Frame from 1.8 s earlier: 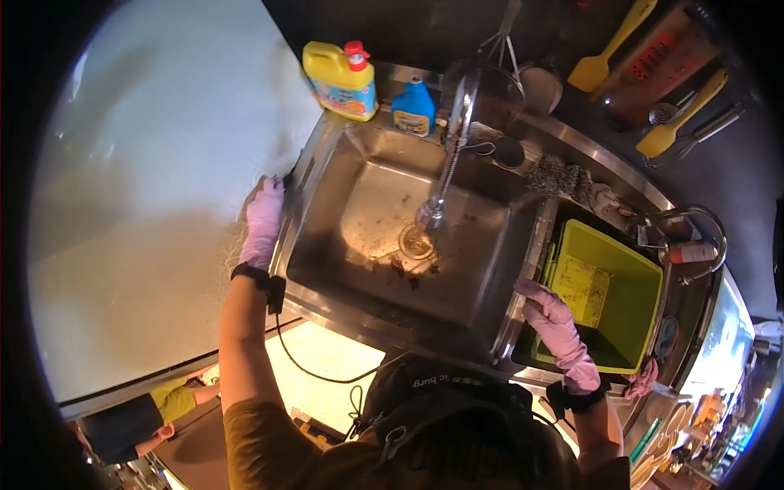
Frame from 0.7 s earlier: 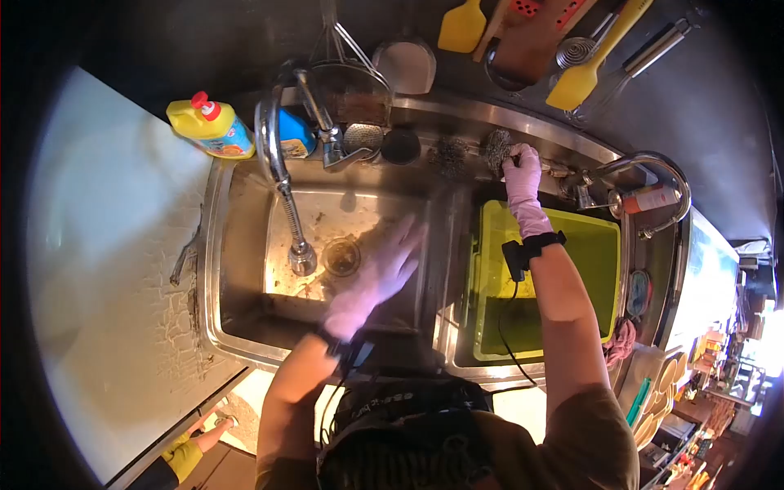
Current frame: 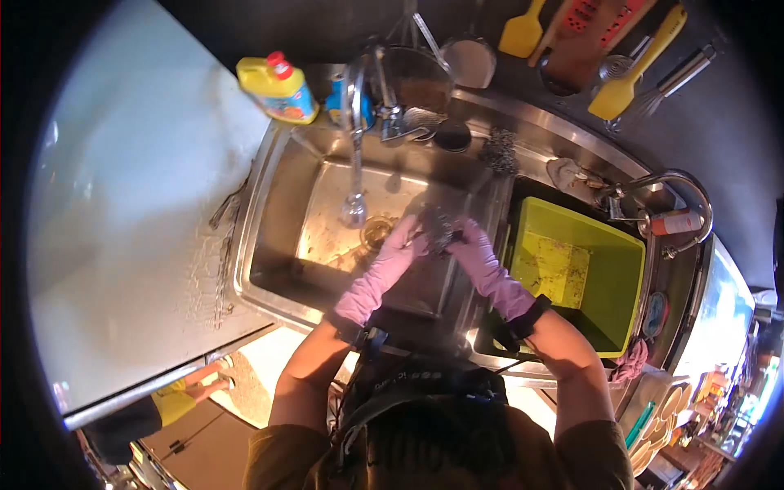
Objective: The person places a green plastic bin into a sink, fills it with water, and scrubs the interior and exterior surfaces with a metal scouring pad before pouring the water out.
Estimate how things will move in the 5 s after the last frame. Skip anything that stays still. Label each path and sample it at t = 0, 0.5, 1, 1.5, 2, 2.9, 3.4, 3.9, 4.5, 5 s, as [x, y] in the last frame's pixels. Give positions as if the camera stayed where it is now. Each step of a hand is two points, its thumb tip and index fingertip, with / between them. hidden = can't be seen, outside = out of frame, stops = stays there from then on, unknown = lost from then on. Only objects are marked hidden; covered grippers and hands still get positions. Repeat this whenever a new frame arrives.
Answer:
steel wool scouring pad: [435, 229] [250, 216] [271, 101] [278, 81] [286, 80] [296, 84] [287, 93] [290, 89] [288, 88] [293, 81]
left hand: [425, 240]/[422, 214] [267, 220]/[272, 183] [263, 46]/[269, 40] [298, 42]/[299, 48] [298, 47]/[295, 50] [298, 44]/[290, 57] [299, 40]/[291, 63] [295, 40]/[284, 54] [291, 51]/[285, 65] [289, 46]/[286, 62]
right hand: [441, 242]/[444, 225] [282, 205]/[278, 195] [301, 92]/[303, 92] [310, 78]/[305, 76] [317, 78]/[310, 76] [322, 81]/[319, 80] [310, 89]/[308, 88] [314, 86]/[312, 84] [312, 83]/[309, 82] [317, 80]/[316, 76]

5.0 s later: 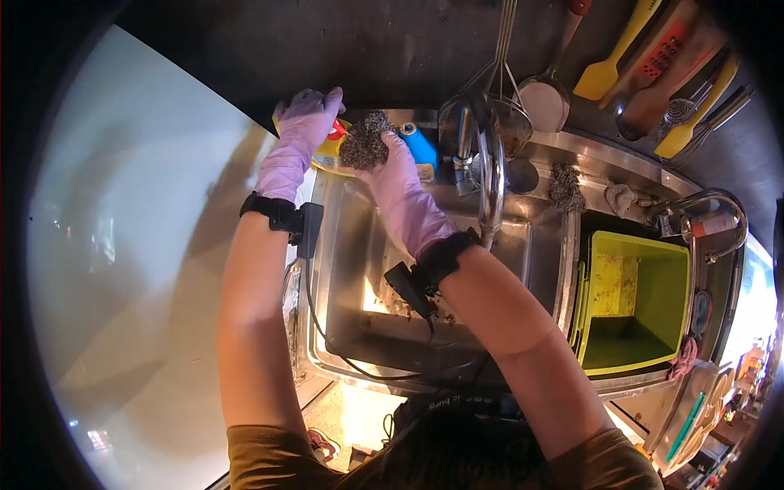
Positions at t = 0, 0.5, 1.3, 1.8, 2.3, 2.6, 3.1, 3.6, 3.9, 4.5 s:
steel wool scouring pad: [365, 141] [353, 160] [659, 294] [619, 293] [555, 304] [623, 269] [611, 266] [564, 254] [572, 265] [589, 308]
left hand: [340, 93]/[335, 111] [331, 94]/[320, 93] [341, 218]/[318, 189] [590, 355]/[584, 324] [579, 350]/[586, 324] [587, 345]/[587, 323] [581, 348]/[588, 323] stops
right hand: [382, 133]/[377, 127] [373, 154]/[355, 145] [674, 294]/[666, 282] [617, 287]/[614, 284] [557, 301]/[554, 299] [617, 273]/[621, 269] [610, 266]/[612, 262] [560, 255]/[570, 260] [572, 276]/[573, 275] [589, 316]/[583, 317]

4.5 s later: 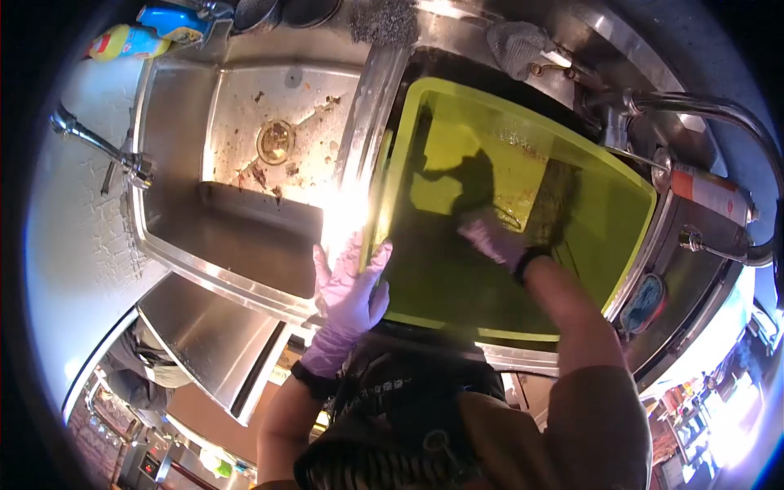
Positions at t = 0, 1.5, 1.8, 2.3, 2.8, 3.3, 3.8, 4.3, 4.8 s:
steel wool scouring pad: [469, 218] [498, 191] [531, 179] [512, 166] [562, 177] [520, 159] [487, 202] [510, 180] [530, 264]
right hand: [465, 228]/[458, 228] [489, 220]/[483, 199] [524, 198]/[523, 176] [505, 189]/[507, 168] [557, 171]/[560, 168] [519, 166]/[518, 152] [487, 220]/[490, 200] [510, 194]/[510, 178] [530, 271]/[529, 270]

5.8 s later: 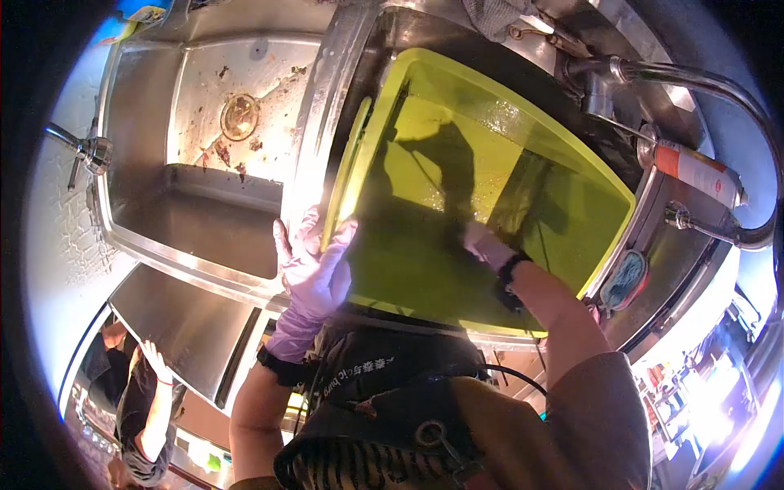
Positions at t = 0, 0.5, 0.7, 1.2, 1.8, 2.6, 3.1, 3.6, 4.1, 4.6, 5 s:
steel wool scouring pad: [463, 229] [497, 181] [420, 202] [456, 124] [382, 129] hidden hidden hidden [404, 105] [382, 205] [449, 217]
green plastic bin: [475, 196] [484, 190] [489, 190] [491, 185] [492, 186] [466, 245] [420, 275] [427, 235] [457, 178] [473, 181] [475, 192]
left hand: [339, 259]/[350, 227] [342, 258]/[359, 223] [342, 260]/[356, 223] [344, 262]/[358, 220] [348, 249]/[363, 221] [356, 268]/[351, 241] [350, 275]/[336, 253] [351, 266]/[347, 238] [340, 262]/[352, 225] stops
right hand: [460, 241]/[462, 242] [492, 180]/[488, 181] [430, 199]/[428, 194] [449, 133]/[459, 117] [376, 142]/[387, 121] [361, 208]/[346, 205] [355, 215]/[351, 207] [370, 211]/[372, 198] [400, 121]/[397, 110] [378, 213]/[370, 207] [439, 221]/[435, 216]

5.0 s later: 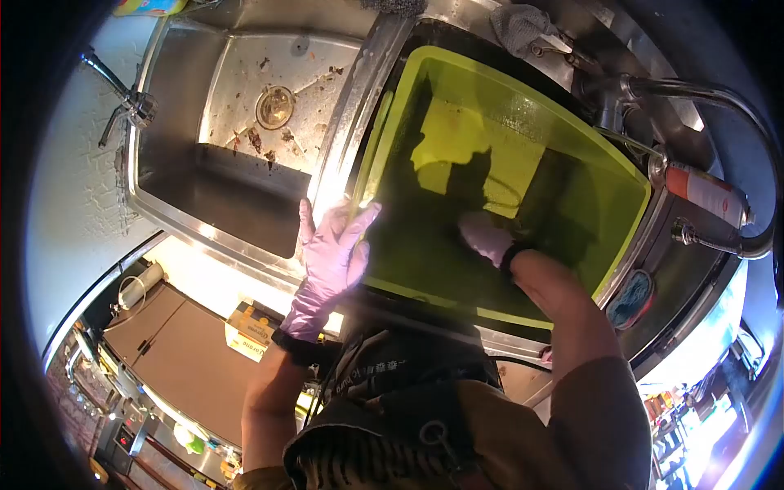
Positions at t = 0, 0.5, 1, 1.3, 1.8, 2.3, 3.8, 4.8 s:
steel wool scouring pad: [467, 223] [420, 206] [457, 231] [525, 250] [545, 216] [539, 228] [563, 185] [509, 141]
green plastic bin: [495, 186] [491, 186] [497, 195] [492, 192] [490, 193] [489, 193] [505, 198] [511, 189]
right hand: [457, 225]/[453, 221] [425, 217]/[418, 214] [471, 238]/[466, 236] [523, 260]/[522, 257] [548, 228]/[549, 226] [541, 241]/[542, 239] [545, 185]/[553, 180] [506, 146]/[515, 144]

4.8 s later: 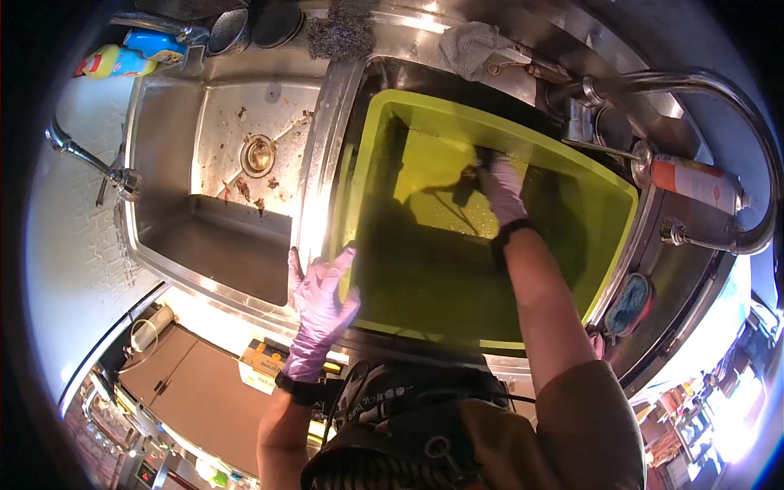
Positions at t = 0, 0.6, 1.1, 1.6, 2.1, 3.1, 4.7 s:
steel wool scouring pad: [488, 160] [404, 138] [396, 129] [435, 143] [515, 150] [523, 196] [508, 213]
green plastic bin: [484, 218] [486, 214] [488, 219] [488, 212] [492, 221] [484, 242] [569, 394]
left hand: [349, 287]/[348, 249] [357, 268]/[338, 221] [356, 264]/[342, 233] [359, 261]/[342, 227] [355, 258]/[340, 227] [347, 268]/[319, 228] [485, 432]/[528, 440]
right hand: [485, 167]/[495, 163] [399, 135]/[403, 130] [390, 128]/[399, 120] [425, 153]/[431, 149] [543, 148]/[539, 140] [524, 209]/[524, 186] [497, 221]/[500, 209]

